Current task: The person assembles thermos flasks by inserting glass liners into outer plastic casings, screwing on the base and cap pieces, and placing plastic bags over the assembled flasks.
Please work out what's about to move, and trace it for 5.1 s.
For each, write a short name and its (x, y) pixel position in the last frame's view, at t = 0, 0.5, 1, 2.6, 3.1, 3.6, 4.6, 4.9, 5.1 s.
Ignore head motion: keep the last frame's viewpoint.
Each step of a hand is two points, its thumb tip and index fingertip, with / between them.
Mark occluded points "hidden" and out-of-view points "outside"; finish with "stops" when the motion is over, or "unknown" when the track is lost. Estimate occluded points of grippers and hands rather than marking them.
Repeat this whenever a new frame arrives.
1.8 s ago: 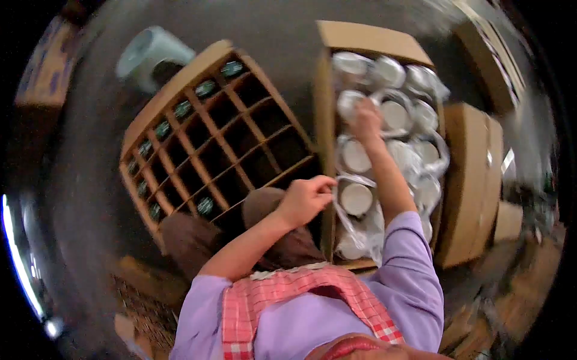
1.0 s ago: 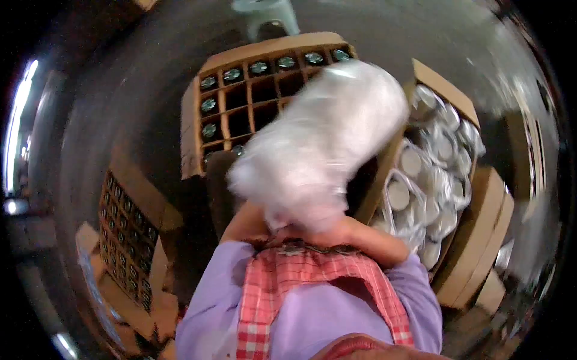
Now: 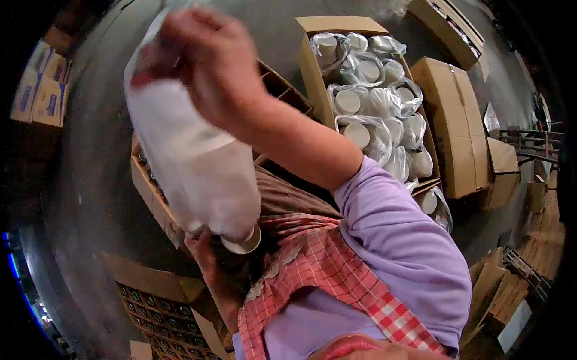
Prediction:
white thermos casing with handle: (215, 184) (238, 162) (210, 194) (161, 223) (164, 212) (165, 223) (156, 267) (159, 258) (171, 257)
clear plastic bag: (185, 144) (210, 138) (194, 165) hidden hidden hidden hidden hidden hidden
white cup-shaped thermos cap: (241, 238) (243, 236) (244, 234) (241, 252) stops
white ring-shaped thermos base: hidden hidden hidden (163, 179) (164, 172) (174, 181) (215, 140) stops
silver glass liner: (169, 191) (169, 191) (169, 191) (169, 191) (169, 191) (169, 191) (144, 190) (154, 221) (198, 248)
left hand: (207, 228)/(197, 213) (216, 210)/(196, 185) (229, 234)/(192, 219) (147, 276)/(136, 268) (152, 264)/(142, 258) (146, 267)/(150, 257) (157, 296)/(155, 292) (150, 298)/(147, 285) (144, 290)/(141, 273)
right hand: (177, 14)/(162, 34) (167, 128)/(168, 134) (203, 85)/(195, 90) (162, 181)/(152, 171) (162, 170)/(164, 168) (185, 180)/(179, 169) (152, 182)/(134, 175) (127, 195)/(120, 189) (158, 230)/(159, 223)

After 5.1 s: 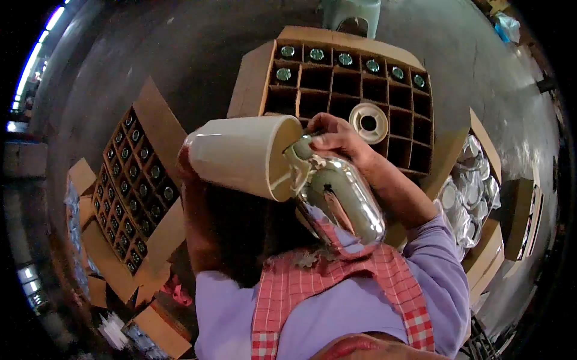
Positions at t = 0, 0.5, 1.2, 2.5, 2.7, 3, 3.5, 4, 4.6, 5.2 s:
white thermos casing with handle: (243, 156) (311, 192) (354, 162) (367, 159) (345, 160) (339, 158) (330, 161) (303, 164) (356, 149) (357, 152)
white ring-shaped thermos base: (368, 123) (368, 123) (368, 123) (368, 123) (368, 123) (368, 123) (368, 123) (368, 126) (404, 136) (406, 141)
silver glass liner: (335, 198) (368, 220) hidden (311, 154) (314, 154) (318, 155) (323, 156) (326, 156) hidden hidden
left hand: (178, 152)/(194, 135) (250, 156)/(273, 142) (295, 158)/(280, 128) (353, 176)/(312, 116) (288, 161)/(276, 133) (259, 171)/(260, 154) (258, 164)/(272, 147) (259, 182)/(258, 163) (294, 155)/(293, 137) (300, 162)/(300, 145)
right hand: (315, 140)/(311, 132) (385, 139)/(387, 139) (393, 178)/(398, 151) (394, 173)/(387, 148) (376, 174)/(376, 152) (398, 203)/(386, 145) (376, 195)/(374, 152) (369, 144)/(372, 131) (419, 180)/(412, 154) (421, 183)/(414, 154)

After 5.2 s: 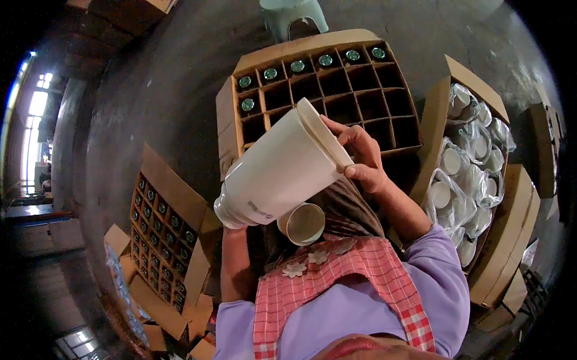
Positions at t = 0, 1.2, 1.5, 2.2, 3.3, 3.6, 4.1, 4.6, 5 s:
white thermos casing with handle: (279, 166) (293, 161) (304, 161) (312, 172) (353, 194) (361, 204) (359, 189) (357, 192) (344, 186)
white ring-shaped thermos base: (325, 135) (340, 121) (348, 123) (356, 148) (386, 168) (409, 196) (410, 168) (401, 168) (385, 157)
left hand: (242, 190)/(242, 175) (232, 179)/(237, 166) (241, 181)/(241, 167) (257, 181)/(256, 167) (262, 189)/(263, 176) (256, 199)/(257, 186) (260, 189)/(265, 177) (295, 215)/(305, 182) (267, 216)/(284, 182)
right hand: (348, 174)/(339, 145) (368, 152)/(350, 127) (372, 120)/(353, 118) (360, 159)/(355, 147) (376, 164)/(372, 155) (392, 199)/(391, 186) (399, 166)/(397, 157) (393, 163)/(391, 161) (379, 155)/(377, 148)

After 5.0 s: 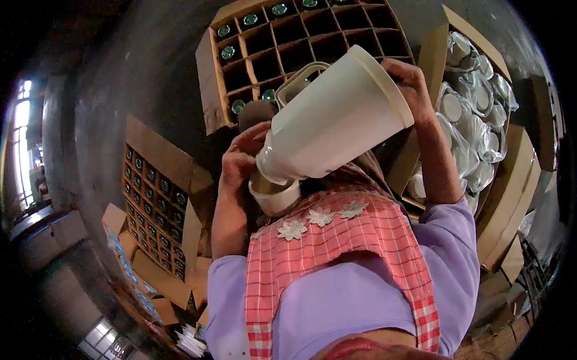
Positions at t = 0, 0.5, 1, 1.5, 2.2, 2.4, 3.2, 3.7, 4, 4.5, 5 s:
white thermos casing with handle: (335, 117) (305, 126) (256, 87) (227, 93) (219, 85) (249, 88) (262, 142) (274, 122) stops
clear plastic bag: hidden hidden hidden hidden hidden hidden hidden (343, 58) (314, 41) (284, 47) (278, 48)
white cup-shaped thermos cap: (275, 194) (275, 194) (286, 174) (334, 88) (301, 108) (299, 124) hidden hidden hidden hidden hidden
white ring-shaped thermos base: (382, 85) (297, 86) (207, 64) (187, 91) (153, 75) (181, 59) (221, 112) (259, 69) stops
left hand: (248, 160)/(266, 120) (259, 115)/(264, 102) (232, 115)/(229, 122) (220, 123)/(217, 121) (219, 127)/(218, 125) (222, 134)/(220, 133) (199, 146)/(202, 135) (288, 48)/(305, 49) (274, 43)/(270, 37) (254, 59)/(243, 61) (230, 48)/(231, 44)
right hand: (374, 85)/(372, 77) (311, 71)/(303, 66) (305, 183)/(275, 175) (323, 149)/(351, 82) (347, 89)/(316, 87) (321, 126)/(323, 94) (374, 121)/(376, 117) (326, 70)/(322, 59) (291, 49)/(287, 37) (318, 36)/(301, 36) (338, 54)/(342, 39)

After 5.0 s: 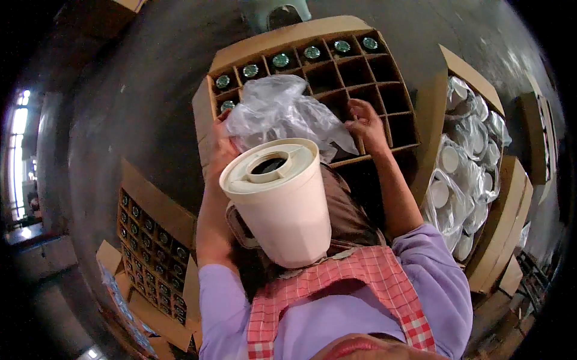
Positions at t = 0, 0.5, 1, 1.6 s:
clear plastic bag: (281, 115) (298, 111) (291, 111) (283, 169)
left hand: (232, 114)/(232, 108) (283, 133)/(279, 107) (264, 122)/(268, 116) (217, 218)/(216, 218)
right hand: (344, 125)/(347, 105) (315, 107)/(315, 111) (310, 129)/(310, 118) (340, 218)/(333, 208)

